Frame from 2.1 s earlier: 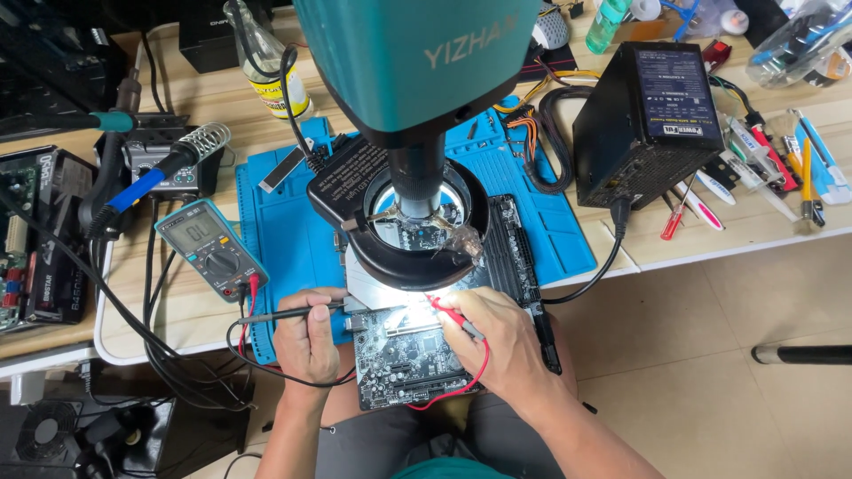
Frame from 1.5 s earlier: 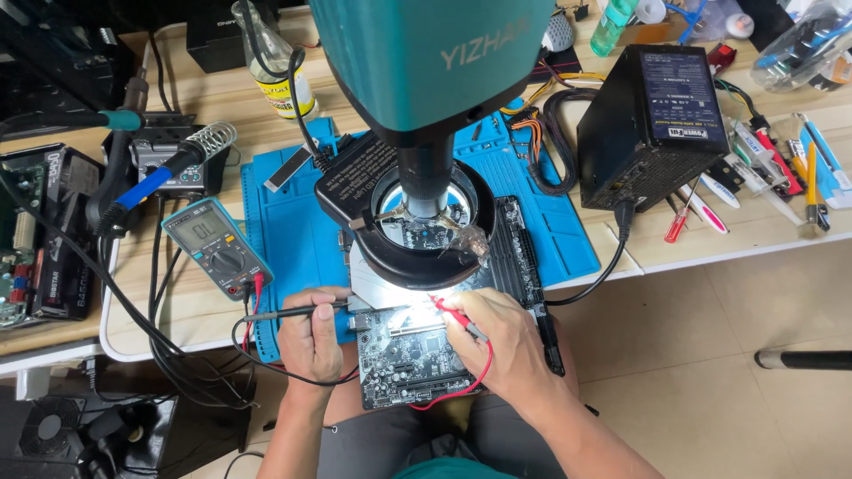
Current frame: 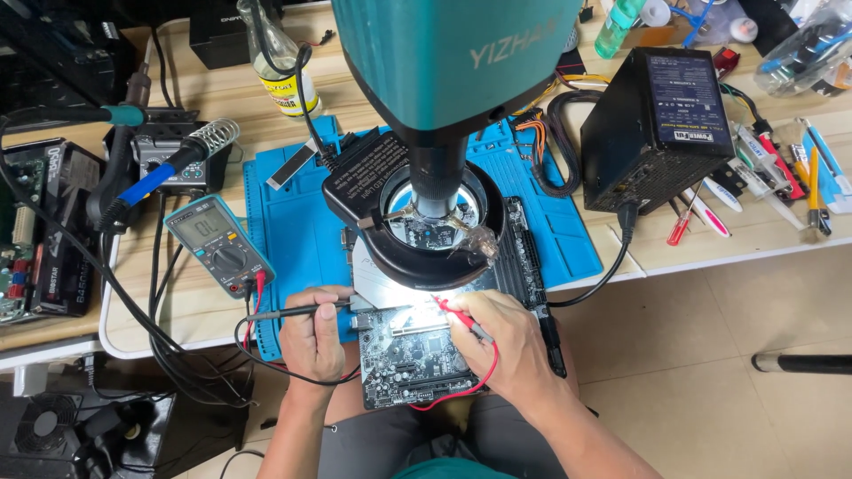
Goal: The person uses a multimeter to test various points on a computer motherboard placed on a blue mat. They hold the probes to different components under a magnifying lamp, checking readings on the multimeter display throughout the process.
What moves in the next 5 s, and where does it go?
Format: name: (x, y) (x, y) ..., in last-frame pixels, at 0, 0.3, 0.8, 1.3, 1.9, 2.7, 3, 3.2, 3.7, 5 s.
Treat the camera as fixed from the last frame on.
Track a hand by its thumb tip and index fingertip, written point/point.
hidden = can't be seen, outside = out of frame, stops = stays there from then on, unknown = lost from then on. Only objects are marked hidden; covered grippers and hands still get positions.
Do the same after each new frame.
red multimeter probe: (466, 318) (464, 317) (465, 316) (466, 317) (466, 316) (524, 448) (510, 430) (520, 435) (524, 432) (494, 259)
right hand: (461, 320)/(452, 312) (460, 318)/(452, 310) (461, 317)/(455, 313) (461, 316)/(455, 312) (460, 318)/(455, 316) (564, 428)/(506, 437) (518, 426)/(490, 418) (508, 439)/(503, 425) (530, 433)/(509, 419) (476, 268)/(488, 283)

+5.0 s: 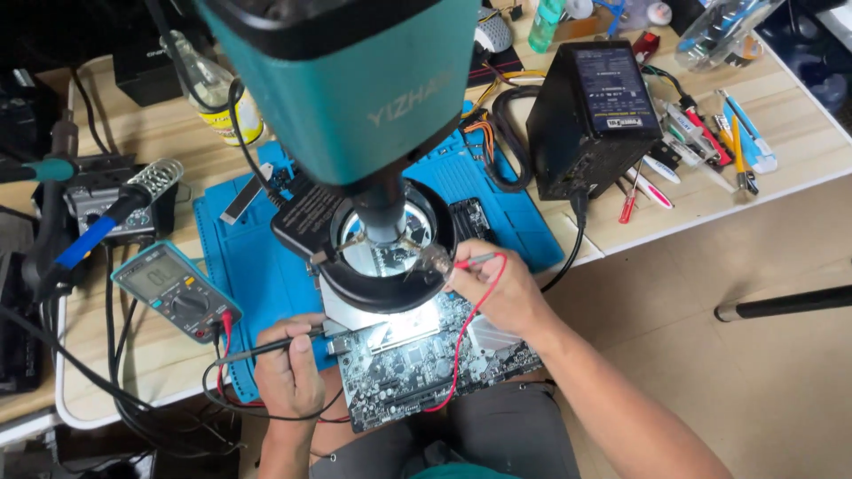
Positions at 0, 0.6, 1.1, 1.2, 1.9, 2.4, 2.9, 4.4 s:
red multimeter probe: (463, 263) (447, 254) (445, 257) (444, 257) (440, 259) (444, 262) stops
right hand: (447, 274)/(461, 288) (444, 265)/(443, 269) (442, 269)/(449, 276) (442, 270)/(454, 278) (440, 272)/(456, 278) (442, 275)/(461, 277) (428, 269)/(444, 276) (432, 269)/(439, 276)

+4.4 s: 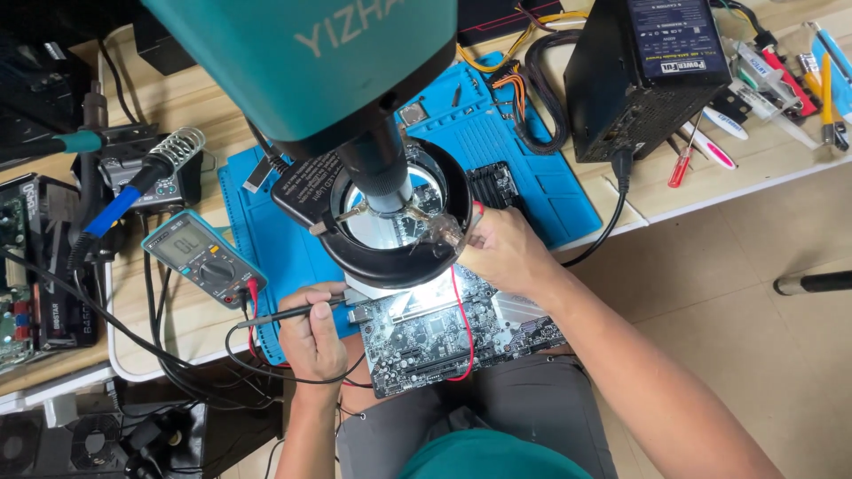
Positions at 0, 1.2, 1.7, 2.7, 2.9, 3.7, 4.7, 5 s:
red multimeter probe: (466, 234) (467, 237) (470, 241) (477, 239) (477, 237) (472, 237) (524, 408) (516, 370)
right hand: (447, 243)/(454, 251) (449, 246)/(459, 258) (454, 246)/(468, 257) (457, 245)/(472, 256) (457, 243)/(473, 254) (451, 242)/(470, 259) (521, 408)/(515, 399) (513, 383)/(506, 363)

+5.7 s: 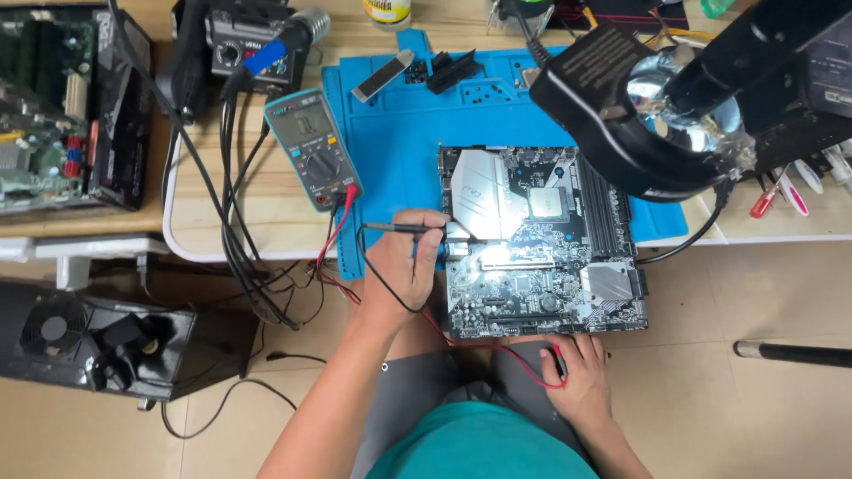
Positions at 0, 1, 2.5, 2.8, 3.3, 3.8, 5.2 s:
black multimeter probe: (410, 229) (412, 226) (402, 221) (401, 221) (403, 221) (396, 218) (391, 227)
red multimeter probe: (558, 358) (556, 359) (521, 358) (556, 349) (560, 354) (548, 353) (541, 350)
left hand: (431, 232)/(438, 219) (434, 229)/(438, 217) (427, 223)/(428, 215) (428, 221)/(429, 214) (428, 222)/(429, 215) (421, 219)/(426, 217) (415, 228)/(419, 229)
right hand: (547, 352)/(548, 338) (554, 354)/(547, 365) (509, 353)/(507, 342) (577, 328)/(532, 352) (557, 328)/(560, 364) (534, 326)/(559, 354) (530, 322)/(540, 353)

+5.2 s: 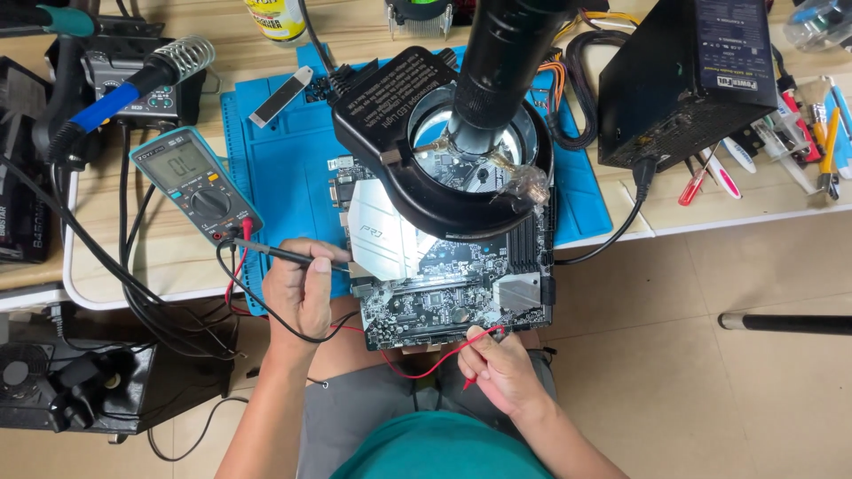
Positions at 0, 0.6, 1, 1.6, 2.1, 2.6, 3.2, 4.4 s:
black multimeter probe: (296, 258) (288, 249) (279, 244) (291, 249) (285, 245) (297, 242) (304, 239) (273, 260)
red multimeter probe: (483, 359) (502, 374) (477, 388) (503, 372) (545, 305) (539, 313) (504, 350) (464, 336)
computer motherboard: (449, 245) (461, 245) (456, 234) (461, 243) (473, 214) (469, 218) (452, 241) (414, 221)
left hand: (320, 257)/(329, 255) (312, 248)/(322, 246) (303, 246)/(314, 244) (308, 248)/(322, 244) (301, 241)/(327, 240) (313, 237)/(330, 240) (318, 234)/(336, 222) (333, 245)/(309, 199)
right hand: (472, 331)/(483, 362) (465, 358)/(493, 404) (439, 364)/(458, 320) (465, 351)/(483, 328) (542, 260)/(567, 299) (536, 268)/(556, 308) (490, 315)/(516, 353) (441, 309)/(464, 345)

